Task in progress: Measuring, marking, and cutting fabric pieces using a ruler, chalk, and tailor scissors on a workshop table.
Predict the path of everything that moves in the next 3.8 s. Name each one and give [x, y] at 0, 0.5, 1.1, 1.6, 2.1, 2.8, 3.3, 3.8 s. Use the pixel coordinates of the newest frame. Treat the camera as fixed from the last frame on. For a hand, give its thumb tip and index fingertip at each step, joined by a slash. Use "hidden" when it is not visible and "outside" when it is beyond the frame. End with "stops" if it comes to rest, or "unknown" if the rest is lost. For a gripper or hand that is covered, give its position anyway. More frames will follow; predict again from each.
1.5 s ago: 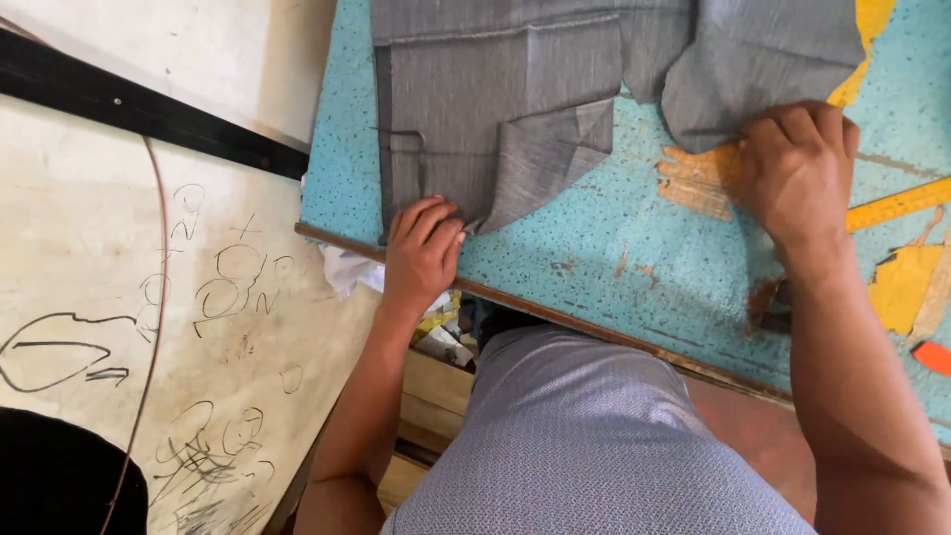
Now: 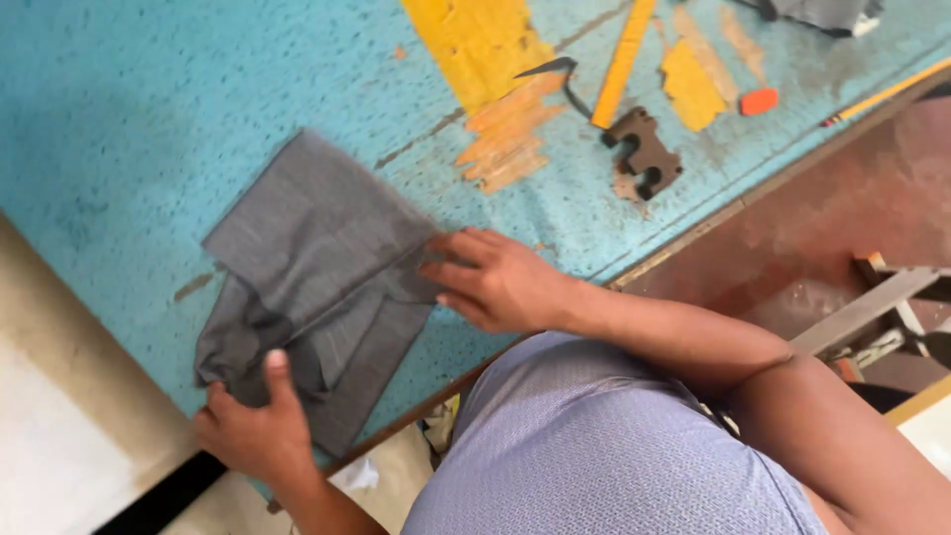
folded gray fabric pieces: [319, 290] [335, 226] [345, 287] [367, 253] [376, 278] [382, 272] [349, 295] [305, 310]
large gray fabric: [814, 12] [814, 12] outside outside outside outside [636, 5] [636, 5]
left hand: [273, 357]/[221, 382] [263, 279]/[238, 279] [338, 351]/[282, 360] [364, 331]/[292, 326] [339, 351]/[296, 354] [387, 328]/[303, 329] [345, 365]/[275, 369] [290, 384]/[206, 406]

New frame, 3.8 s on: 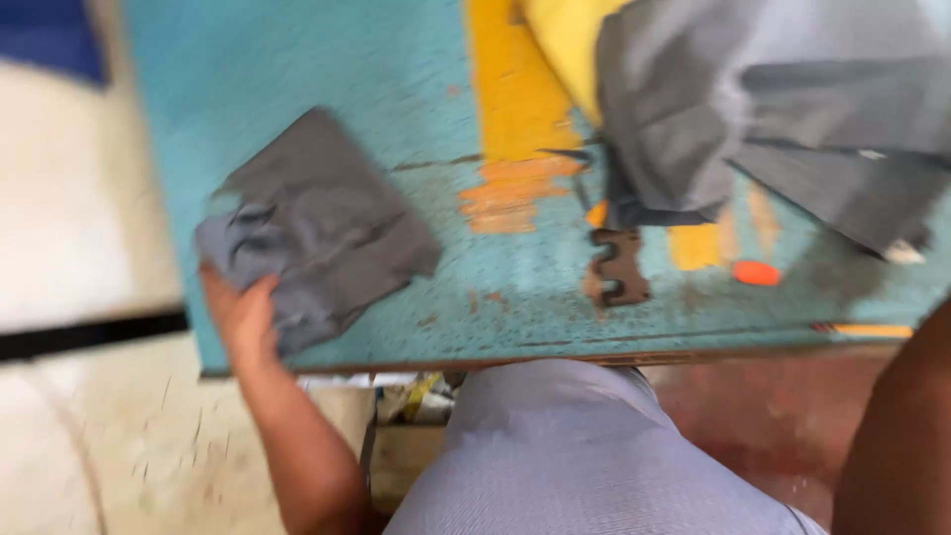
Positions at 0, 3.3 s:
folded gray fabric pieces: [315, 230] [355, 246]
left hand: [271, 278]/[207, 260] [333, 260]/[334, 241]

